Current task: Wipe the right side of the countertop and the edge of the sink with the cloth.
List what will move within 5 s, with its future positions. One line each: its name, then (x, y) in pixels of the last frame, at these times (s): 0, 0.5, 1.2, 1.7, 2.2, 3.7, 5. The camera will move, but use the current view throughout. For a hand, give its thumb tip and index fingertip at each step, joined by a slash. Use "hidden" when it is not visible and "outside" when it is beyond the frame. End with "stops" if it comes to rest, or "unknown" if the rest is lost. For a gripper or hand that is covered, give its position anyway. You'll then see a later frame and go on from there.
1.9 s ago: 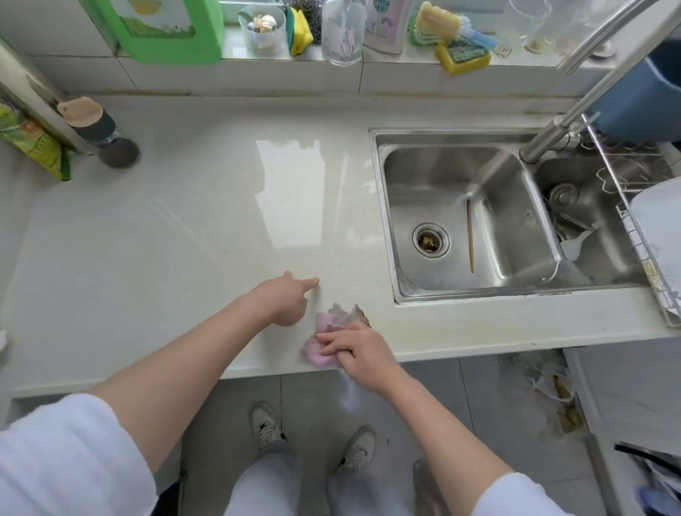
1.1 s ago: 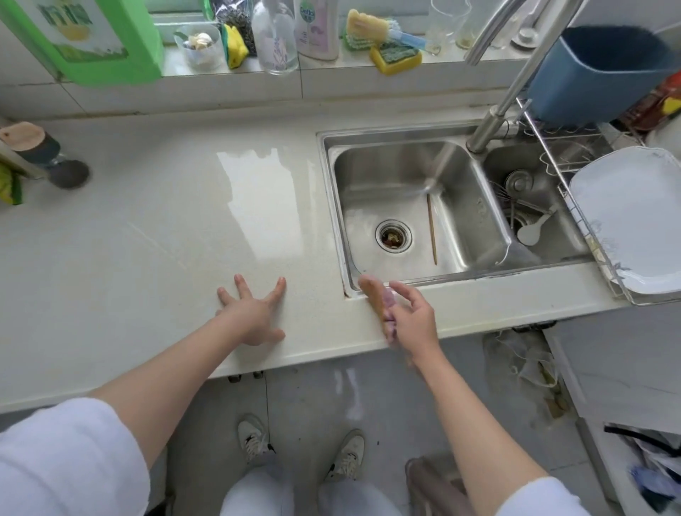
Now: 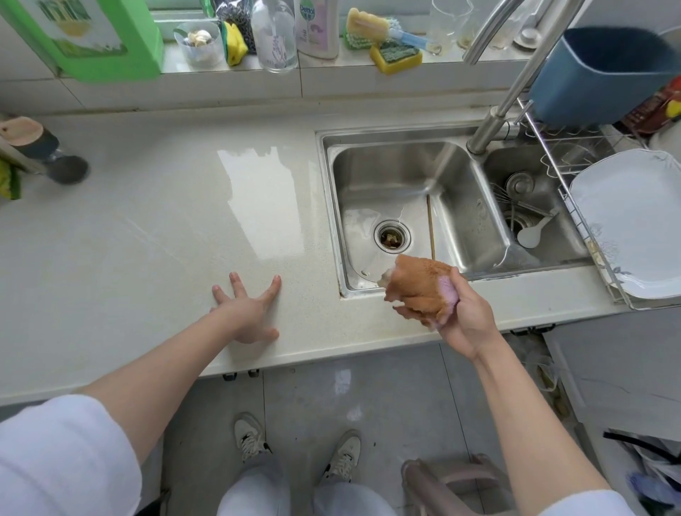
stained pink cloth: (420, 289) (381, 305) (421, 295) (391, 313) (316, 338) (204, 300) (260, 271)
left hand: (280, 328)/(275, 274) (280, 328)/(276, 273) (279, 328)/(276, 273) (280, 328)/(276, 272) (280, 329)/(279, 274) (188, 297)/(195, 250) (154, 276)/(160, 235)
right hand: (447, 272)/(415, 277) (374, 316)/(388, 298) (426, 310)/(416, 295) (400, 329)/(385, 316) (324, 354)/(312, 353) (190, 319)/(195, 305) (253, 286)/(256, 271)

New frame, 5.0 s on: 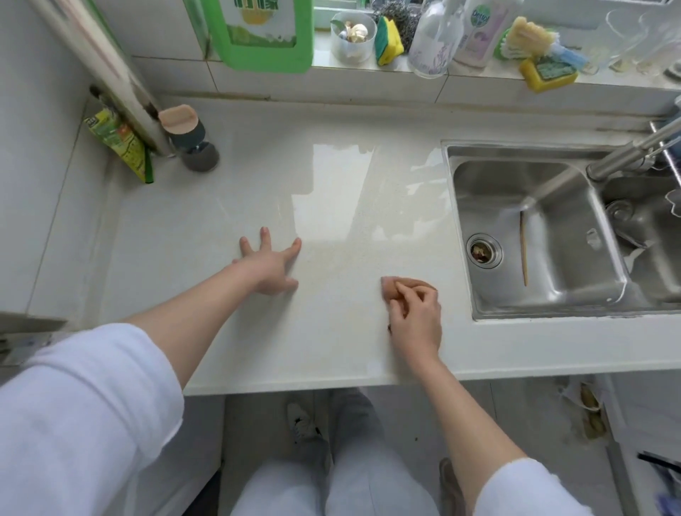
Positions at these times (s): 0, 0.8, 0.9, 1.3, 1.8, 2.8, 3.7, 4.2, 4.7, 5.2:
stained pink cloth: (402, 289) (409, 270) (444, 255) (423, 228) (426, 218) (405, 194) (403, 180) (432, 149) (419, 127) (439, 124)
left hand: (297, 282)/(298, 240) (301, 265)/(297, 235) (306, 252)/(302, 223) (312, 239)/(308, 201) (312, 238)/(307, 199) (318, 206)/(318, 180) (303, 196)/(300, 152) (303, 195)/(305, 147) stops
right hand: (395, 304)/(395, 289) (408, 286)/(404, 268) (442, 264)/(446, 249) (424, 242)/(417, 227) (430, 234)/(421, 222) (406, 204)/(399, 193) (403, 192)/(398, 179) (431, 156)/(433, 145) (411, 142)/(413, 131) (426, 141)/(431, 129)

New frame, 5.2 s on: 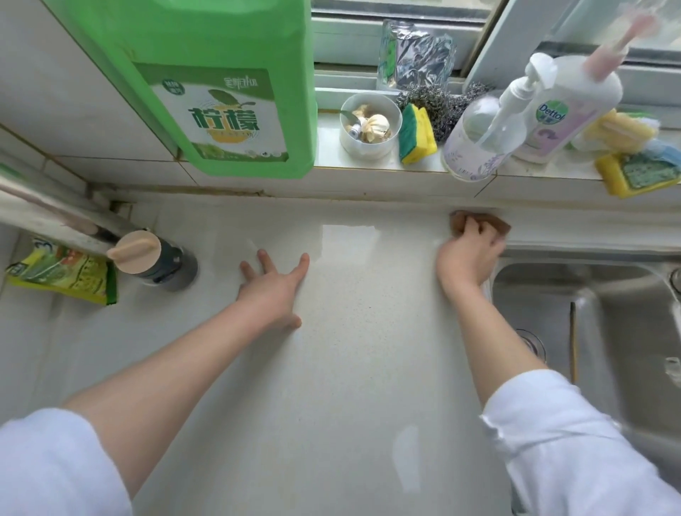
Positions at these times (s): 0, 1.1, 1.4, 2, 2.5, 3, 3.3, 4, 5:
stained pink cloth: (478, 223) (303, 287) (378, 223) (222, 272) (310, 235) (243, 222) (175, 222) (252, 313) (140, 312)
dark spice jar with tan lid: (154, 260) (154, 260) (154, 260) (154, 260) (161, 268) (169, 277) (147, 298) (195, 218) (184, 209)
green and yellow seasoning pouch: (66, 272) (66, 272) (66, 272) (66, 272) (66, 272) (66, 272) (66, 272) (66, 272) (50, 255)
left hand: (300, 315)/(305, 250) (235, 355)/(228, 289) (214, 366)/(228, 292) (214, 366)/(228, 292) (152, 274)/(169, 248) (157, 287)/(151, 249) (127, 312)/(124, 271) (174, 211)/(177, 181) (10, 289)/(30, 258)
right hand: (460, 245)/(467, 224) (299, 316)/(288, 288) (367, 243)/(378, 226) (229, 294)/(215, 275) (302, 260)/(305, 232) (241, 242)/(240, 216) (172, 237)/(175, 226) (269, 340)/(244, 314) (151, 330)/(139, 318)

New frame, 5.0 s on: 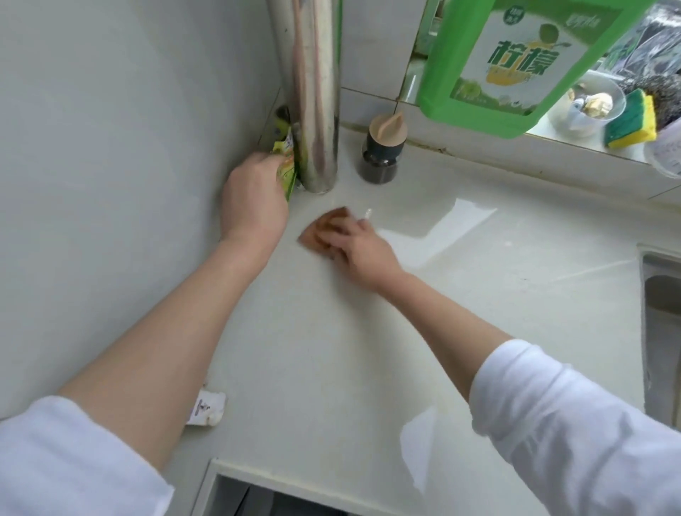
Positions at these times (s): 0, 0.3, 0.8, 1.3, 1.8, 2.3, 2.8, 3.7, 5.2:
stained pink cloth: (323, 231) (281, 251) (296, 268) (350, 301) (416, 312) (418, 342) (463, 364) (369, 466) (324, 343)
green and yellow seasoning pouch: (284, 157) (274, 144) (280, 157) (282, 171) stops
left hand: (269, 174)/(281, 154) (253, 175)/(274, 128) (281, 187)/(282, 152) (309, 260)/(336, 241) (315, 280)/(334, 248) (339, 301)/(341, 246) (339, 303)/(342, 247) (340, 304)/(335, 252) (261, 305)/(302, 271)
right hand: (331, 248)/(318, 237) (287, 275)/(270, 262) (306, 287)/(292, 275) (360, 322)/(347, 311) (419, 324)/(413, 304) (420, 358)/(413, 336) (466, 379)/(455, 360) (373, 494)/(362, 464) (337, 364)/(320, 344)

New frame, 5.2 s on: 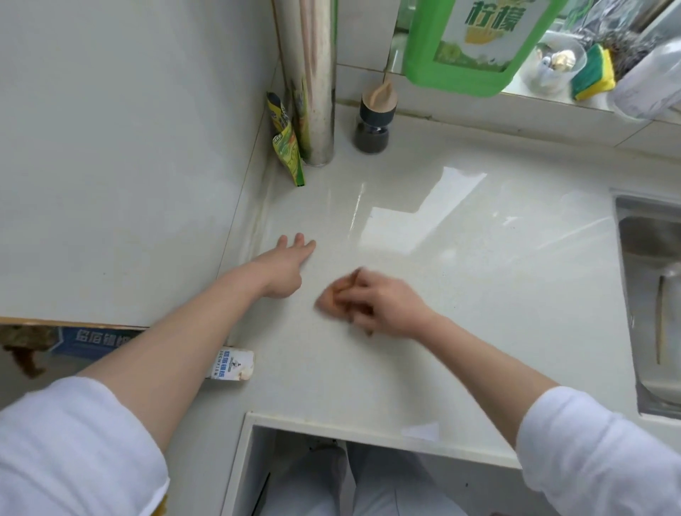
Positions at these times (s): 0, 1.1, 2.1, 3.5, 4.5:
stained pink cloth: (340, 298) (322, 231) (293, 372) (560, 450) (380, 421)
left hand: (279, 268)/(312, 236) (296, 235)/(296, 228) (309, 310)/(311, 262) (384, 337)/(378, 295) (411, 452)/(382, 394)
right hand: (354, 315)/(337, 298) (316, 245)/(313, 232) (300, 395)/(284, 377) (578, 466)/(557, 457) (382, 422)/(364, 393)

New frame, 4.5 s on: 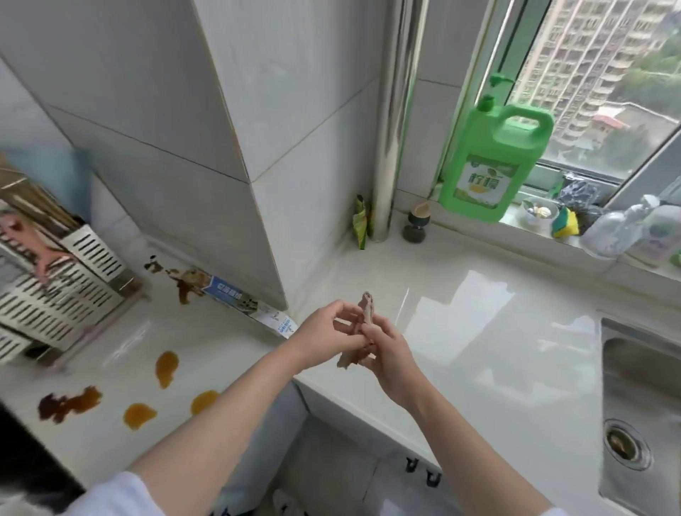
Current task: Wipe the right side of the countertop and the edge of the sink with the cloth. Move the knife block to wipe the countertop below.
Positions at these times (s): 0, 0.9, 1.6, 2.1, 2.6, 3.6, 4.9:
stained pink cloth: (360, 328) (261, 318) (195, 333) (179, 338) (169, 354) (153, 352) (151, 343)
left hand: (369, 338)/(365, 314) (252, 326)/(254, 301) (172, 311)/(192, 329) (120, 296)/(150, 299) (144, 316)/(171, 330) (141, 330)/(140, 320) (144, 334)/(146, 341)
right hand: (360, 326)/(356, 321) (265, 300)/(254, 311) (219, 315)/(211, 321) (227, 346)/(207, 344) (158, 360)/(176, 362) (171, 328)/(164, 322) (234, 313)/(241, 299)

